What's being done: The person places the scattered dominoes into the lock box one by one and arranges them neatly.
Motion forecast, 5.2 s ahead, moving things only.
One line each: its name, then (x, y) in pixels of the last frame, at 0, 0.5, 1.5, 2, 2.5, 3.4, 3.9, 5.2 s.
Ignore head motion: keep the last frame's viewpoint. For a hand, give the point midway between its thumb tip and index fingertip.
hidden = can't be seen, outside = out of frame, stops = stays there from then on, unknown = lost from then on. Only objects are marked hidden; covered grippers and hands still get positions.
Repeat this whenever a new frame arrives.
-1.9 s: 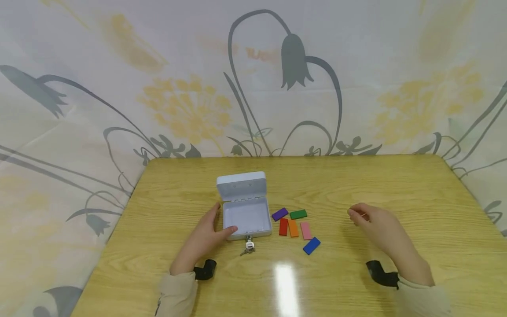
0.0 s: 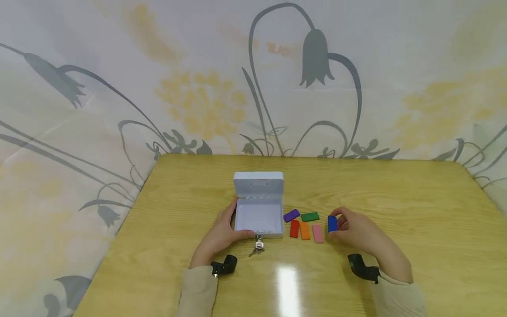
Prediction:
blue domino: (333, 224) (316, 207) (271, 211) (256, 212) (251, 212) (244, 215) stops
right hand: (331, 225) (313, 208) (271, 213) (256, 213) (251, 212) (245, 215) (246, 217) (244, 212)

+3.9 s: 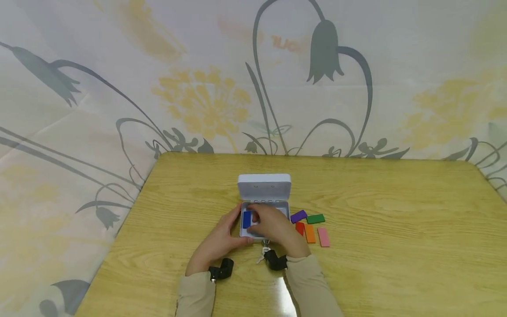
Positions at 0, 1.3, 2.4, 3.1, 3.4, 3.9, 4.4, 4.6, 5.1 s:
right hand: (250, 219) (247, 214) (271, 218) (298, 212) (305, 219) (316, 220) (322, 225) (326, 228) (325, 235)

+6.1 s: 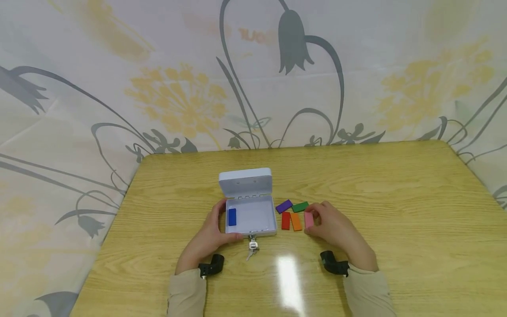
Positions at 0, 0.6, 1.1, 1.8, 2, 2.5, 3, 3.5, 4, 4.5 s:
pink domino: (309, 220) (304, 214) (294, 217) (276, 216) (272, 216) (264, 212) (252, 211) (250, 211) (241, 213) (240, 212)
right hand: (307, 220) (303, 214) (292, 216) (276, 215) (272, 215) (264, 213) (253, 211) (250, 212) (243, 214) (241, 212)

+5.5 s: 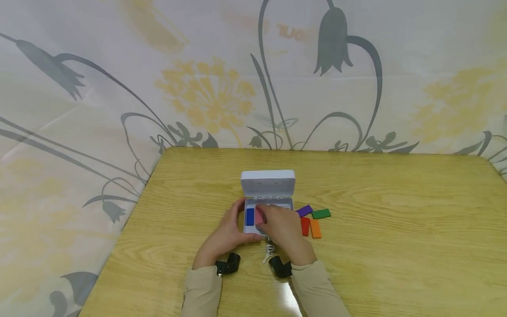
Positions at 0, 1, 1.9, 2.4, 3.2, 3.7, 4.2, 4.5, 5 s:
right hand: (260, 218) (260, 218) (258, 216) (258, 211) (283, 206) (311, 204) (322, 207) (322, 210) (322, 212)

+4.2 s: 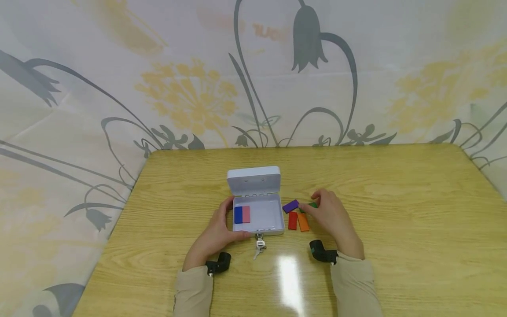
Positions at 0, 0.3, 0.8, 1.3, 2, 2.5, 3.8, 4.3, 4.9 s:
green domino: (311, 206) (311, 206) (309, 206) (313, 201) (315, 201) (314, 198) (283, 198) (272, 201) (263, 202)
right hand: (308, 201) (308, 204) (308, 206) (313, 198) (316, 198) (316, 198) (284, 200) (273, 203) (264, 204)

